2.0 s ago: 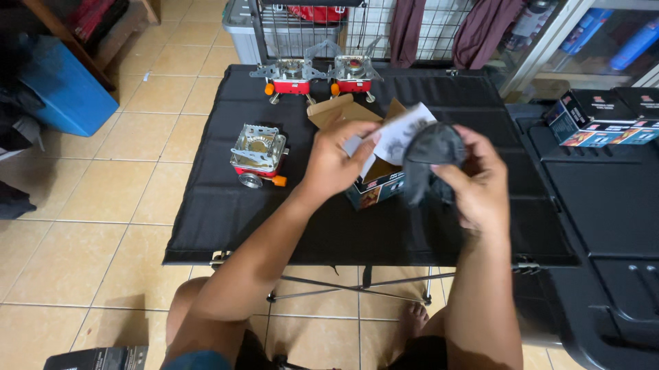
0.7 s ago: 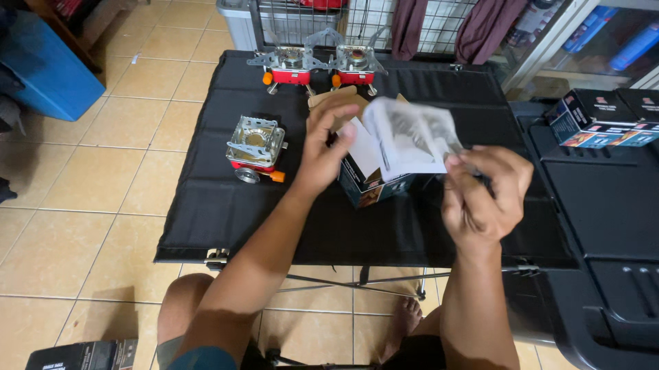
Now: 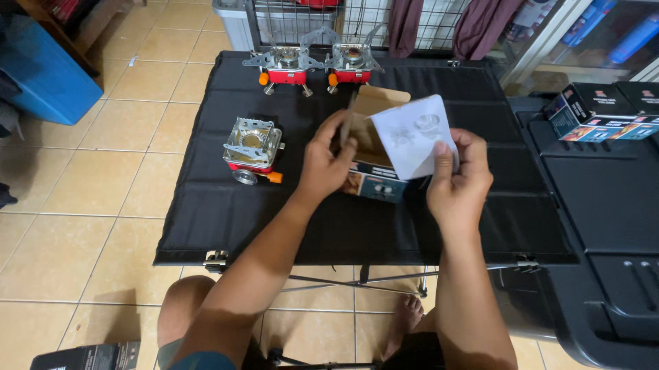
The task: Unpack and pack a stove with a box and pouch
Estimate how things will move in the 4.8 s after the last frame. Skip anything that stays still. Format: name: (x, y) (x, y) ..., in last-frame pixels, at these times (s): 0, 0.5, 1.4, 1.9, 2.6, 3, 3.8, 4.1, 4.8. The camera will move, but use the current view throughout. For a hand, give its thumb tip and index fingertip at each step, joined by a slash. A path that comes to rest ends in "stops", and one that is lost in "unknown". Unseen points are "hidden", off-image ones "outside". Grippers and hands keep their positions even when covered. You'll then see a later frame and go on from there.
white instruction leaflet: (415, 137) (402, 170) (386, 170) (387, 169) (390, 167) hidden hidden hidden hidden
black drawstring pouch: hidden (481, 169) (481, 169) (481, 169) (481, 169) (481, 169) (481, 169) (481, 169) (392, 177)
printed cardboard stove box: (375, 154) (413, 164) (416, 160) (420, 163) (421, 167) (366, 147) (435, 113) (435, 103) (437, 102)
left hand: (353, 141)/(349, 112) (370, 145)/(378, 128) (371, 147)/(377, 134) (378, 155)/(384, 143) (377, 157)/(383, 147) (317, 128)/(320, 133) (364, 144)/(353, 121) (363, 155)/(360, 137) (381, 165)/(382, 157)
right hand: (445, 142)/(449, 133) (423, 169)/(424, 154) (391, 189)/(412, 146) (394, 194)/(379, 187) (388, 208)/(386, 205) (398, 173)/(415, 141) (442, 150)/(446, 125) (437, 120)/(440, 98) (419, 164)/(431, 150)

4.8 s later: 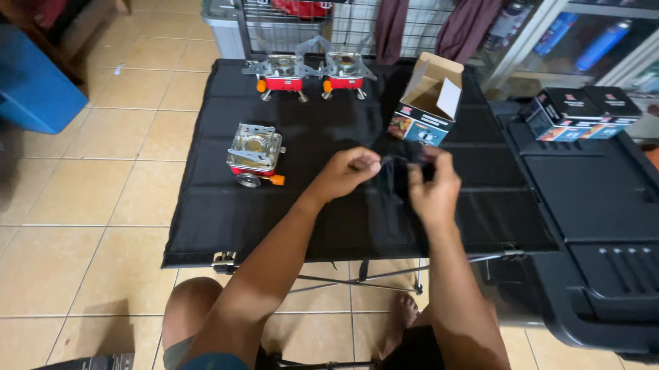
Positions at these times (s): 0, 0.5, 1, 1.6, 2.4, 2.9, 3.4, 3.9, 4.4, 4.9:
black drawstring pouch: (404, 171) (377, 139) (374, 132) (374, 134) (379, 129) (382, 150) (384, 149) (390, 142) (366, 159) (377, 166)
left hand: (378, 166)/(378, 159) (364, 154)/(359, 148) (356, 143)/(353, 129) (376, 182)/(379, 160) (374, 186)/(367, 182) (361, 150)/(360, 145) (344, 168)/(356, 140) (360, 159)/(361, 146) (336, 130)/(336, 134) (347, 142)/(354, 130)
right hand: (414, 165)/(425, 151) (365, 167)/(366, 161) (343, 180)/(367, 157) (367, 168)/(375, 156) (377, 159)/(380, 157) (390, 170)/(395, 174) (401, 159)/(403, 156) (383, 172)/(367, 173) (357, 200)/(359, 197) (391, 159)/(402, 143)

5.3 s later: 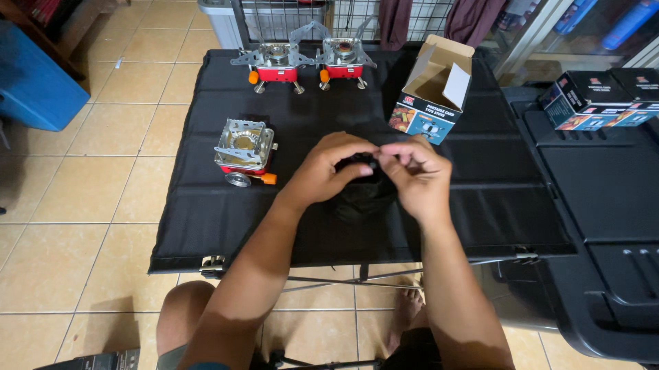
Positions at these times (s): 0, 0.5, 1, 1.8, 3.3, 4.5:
black drawstring pouch: (364, 187) (365, 193) (364, 192) (361, 187) (372, 167) (363, 140)
left hand: (373, 169)/(380, 150) (371, 158)/(372, 164) (370, 161)/(369, 171) (363, 149)/(362, 148) (335, 139)/(329, 130) (330, 127)/(327, 119)
right hand: (377, 158)/(382, 149) (370, 166)/(373, 145) (373, 163)/(379, 155) (377, 154)/(385, 147) (422, 151)/(420, 145) (398, 154)/(408, 146)

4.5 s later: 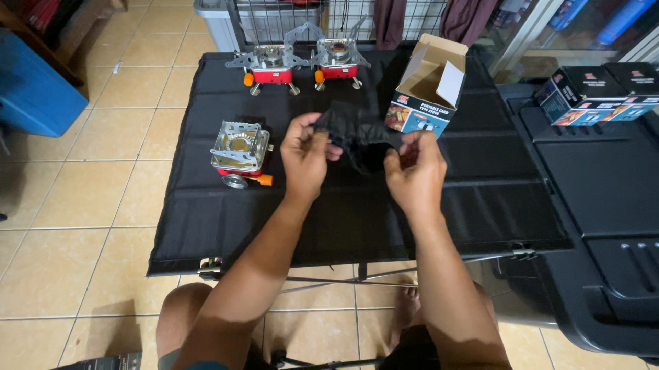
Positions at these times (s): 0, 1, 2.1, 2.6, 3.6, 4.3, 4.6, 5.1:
black drawstring pouch: (357, 139) (363, 132) (363, 156) (378, 151) (359, 153) (370, 155) (368, 155) (343, 152)
red and silver camping stove: (241, 153) (241, 153) (241, 153) (241, 153) (241, 153) (238, 158) (249, 159) (329, 104)
left hand: (323, 126)/(321, 118) (325, 150)/(334, 131) (331, 126)/(322, 110) (343, 128)/(355, 129) (355, 150)/(332, 136) (317, 133)/(313, 129) (309, 128)/(302, 121) (306, 125)/(300, 118)
right hand: (392, 152)/(402, 144) (409, 151)/(423, 138) (368, 170)/(363, 154) (361, 168)/(377, 147) (360, 188)/(360, 178) (244, 168)/(214, 122) (252, 168)/(230, 136) (332, 115)/(356, 65)

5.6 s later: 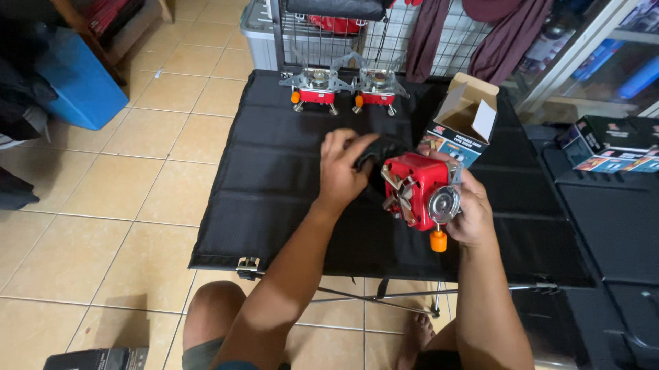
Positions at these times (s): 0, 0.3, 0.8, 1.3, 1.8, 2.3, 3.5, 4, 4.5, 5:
black drawstring pouch: (376, 164) (382, 176) (377, 162) (396, 154) (392, 160) (384, 140) (386, 146) (393, 161) (394, 147) (388, 142)
red and silver camping stove: (420, 189) (427, 190) (399, 193) (403, 196) (418, 177) (410, 184) (399, 181) (399, 193) (405, 189) (415, 169)
left hand: (372, 158)/(375, 137) (384, 161)/(379, 157) (389, 158)/(385, 156) (395, 171)/(408, 168) (380, 166)/(400, 157) (388, 172)/(409, 171) (370, 149)/(368, 129) (387, 163)/(390, 144) (393, 173)/(391, 164) (369, 165)/(372, 153)
right hand: (450, 189)/(436, 148) (457, 193)/(445, 152) (408, 209)/(415, 163) (407, 212)/(418, 160) (418, 192)/(443, 148) (411, 189)/(427, 149) (396, 206)/(417, 149) (402, 214)/(417, 149) (408, 203)/(422, 160) (419, 176)/(447, 145)

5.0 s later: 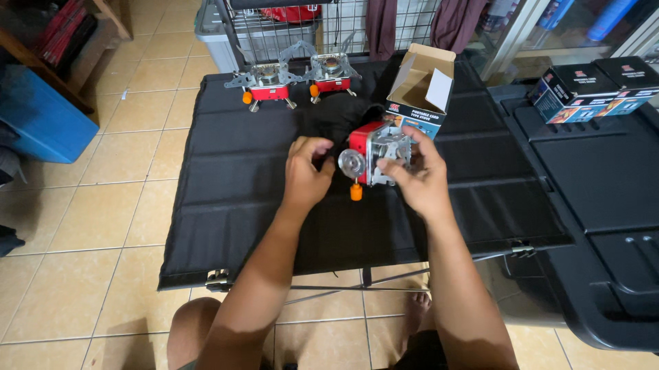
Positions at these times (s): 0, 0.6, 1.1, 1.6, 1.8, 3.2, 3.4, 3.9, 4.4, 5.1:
black drawstring pouch: (345, 132) (335, 128) (339, 147) (343, 164) (345, 163) (341, 169) (340, 170) (339, 166) (329, 164) (325, 168)
red and silver camping stove: (377, 155) (396, 135) (386, 132) (366, 144) (374, 141) (369, 143) (367, 144) (371, 146) (358, 153) (353, 157)
left hand: (330, 159)/(330, 146) (323, 156)/(306, 138) (335, 162)/(332, 135) (335, 145)/(343, 128) (342, 144)/(345, 133) (347, 144)/(340, 136) (338, 140)/(336, 137) (341, 161)/(347, 137) (313, 132)/(313, 128) (328, 164)/(329, 143)
right hand: (379, 162)/(404, 126) (407, 147)/(436, 122) (378, 162)/(412, 136) (368, 168)/(392, 138) (374, 167)/(402, 135) (367, 167)/(379, 143) (366, 170)/(374, 143) (369, 171)/(374, 145) (363, 174)/(362, 147) (368, 178)/(355, 155)

